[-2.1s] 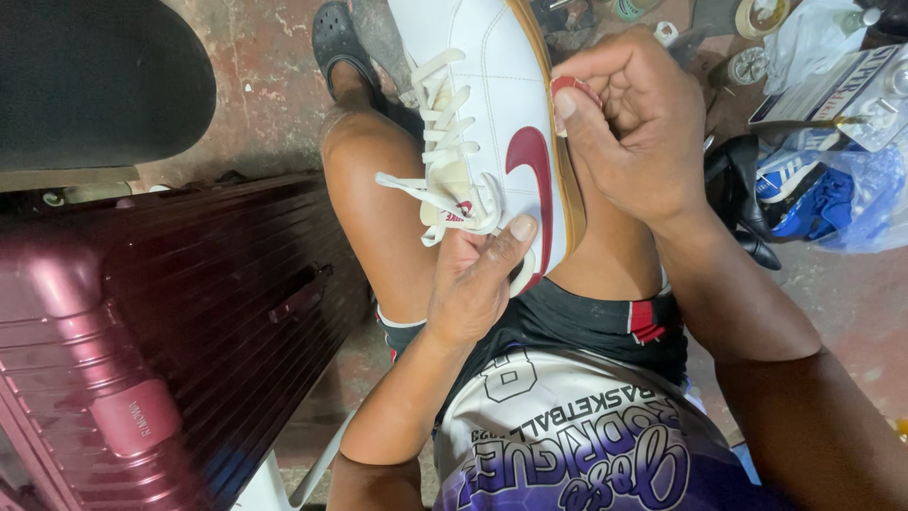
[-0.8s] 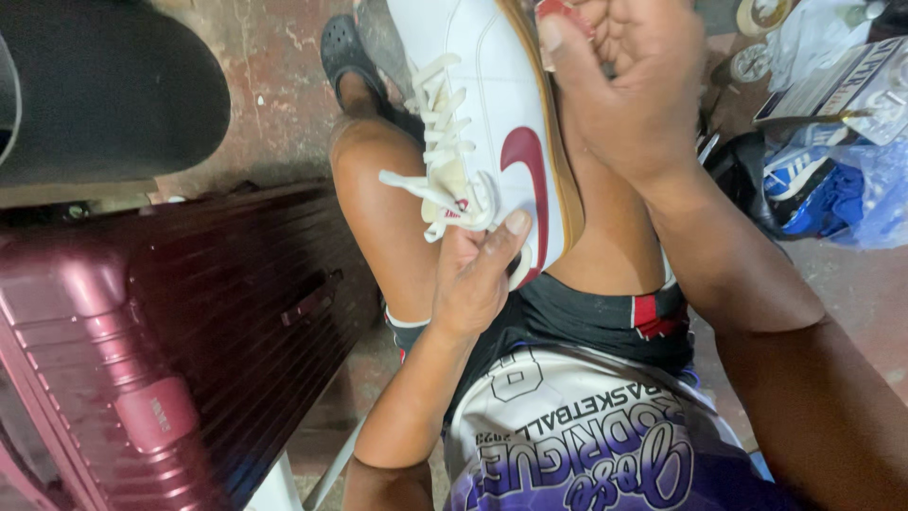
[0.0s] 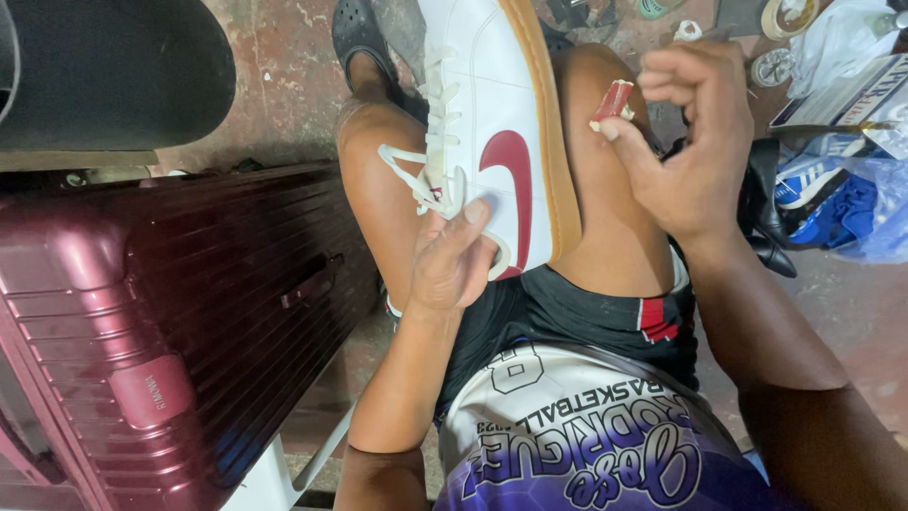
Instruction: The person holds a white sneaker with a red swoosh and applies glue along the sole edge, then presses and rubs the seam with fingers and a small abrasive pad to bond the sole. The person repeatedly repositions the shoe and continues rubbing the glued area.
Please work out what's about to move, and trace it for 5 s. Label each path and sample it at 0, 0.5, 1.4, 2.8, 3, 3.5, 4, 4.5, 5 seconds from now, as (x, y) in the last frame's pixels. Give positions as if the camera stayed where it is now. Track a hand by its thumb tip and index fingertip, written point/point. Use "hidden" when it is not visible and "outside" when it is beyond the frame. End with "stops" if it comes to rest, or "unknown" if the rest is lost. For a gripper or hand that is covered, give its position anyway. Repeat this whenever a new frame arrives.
white sneaker with red swoosh: (492, 121) (494, 113) (504, 104) (507, 111) (502, 115) (482, 126) (479, 144) stops
small red abrasive pad: (613, 102) (596, 114) (576, 66) (592, 81) (578, 98) (583, 129) (566, 155) (556, 155) (569, 164)
left hand: (479, 209)/(478, 144) (513, 212)/(517, 171) (539, 215)/(535, 158) (524, 228)/(523, 164) (505, 230)/(502, 159) (441, 230)/(466, 147) (477, 271)/(478, 175) (473, 274)/(475, 170) (458, 264)/(472, 164)
right hand: (607, 121)/(643, 83) (606, 113)/(612, 103) (570, 78)/(583, 59) (588, 86)/(601, 62) (570, 109)/(584, 92) (582, 138)/(587, 113) (543, 166)/(547, 127) (536, 163)/(534, 135) (562, 162)/(555, 124)

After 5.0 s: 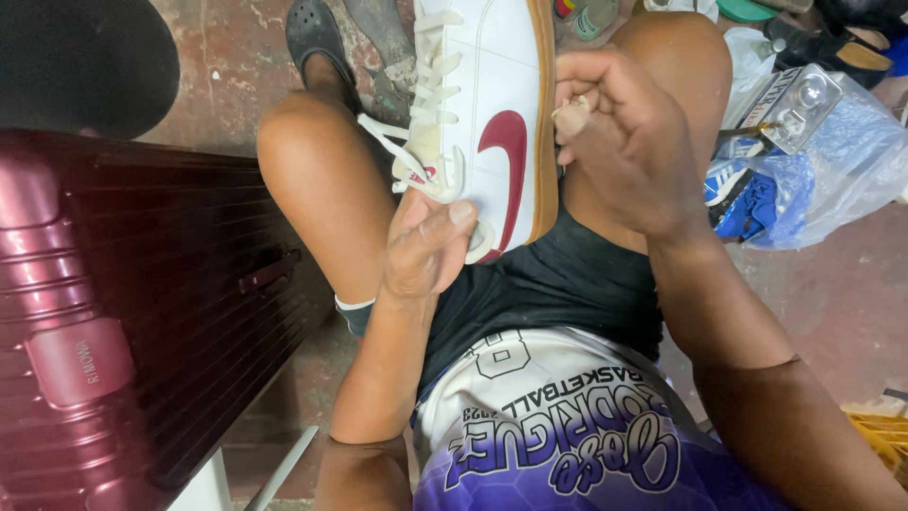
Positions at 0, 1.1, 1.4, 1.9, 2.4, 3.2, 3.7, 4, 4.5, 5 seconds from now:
white sneaker with red swoosh: (485, 99) (395, 47) (428, 69) (416, 90) (421, 98) (487, 78) (477, 101) (469, 103) (475, 105) (484, 101)
translucent glue bottle: hidden (609, 76) (609, 76) (609, 76) (563, 68) (650, 71) (627, 117) (620, 114) (616, 106) (604, 106)
left hand: (465, 214)/(471, 124) (424, 158)/(375, 113) (437, 166)/(405, 124) (423, 193)/(390, 147) (438, 192)/(413, 177) (495, 148)/(400, 114) (504, 148)/(415, 17) (495, 139)/(409, 29) (489, 143)/(427, 49) (482, 137)/(438, 39)
right hand: (566, 112)/(557, 77) (608, 85)/(632, 53) (598, 45)/(603, 33) (595, 52)/(627, 30) (550, 46)/(580, 32) (665, 68)/(654, 43) (635, 116)/(634, 86) (620, 113)/(628, 72) (607, 104)/(623, 59) (590, 102)/(615, 56)

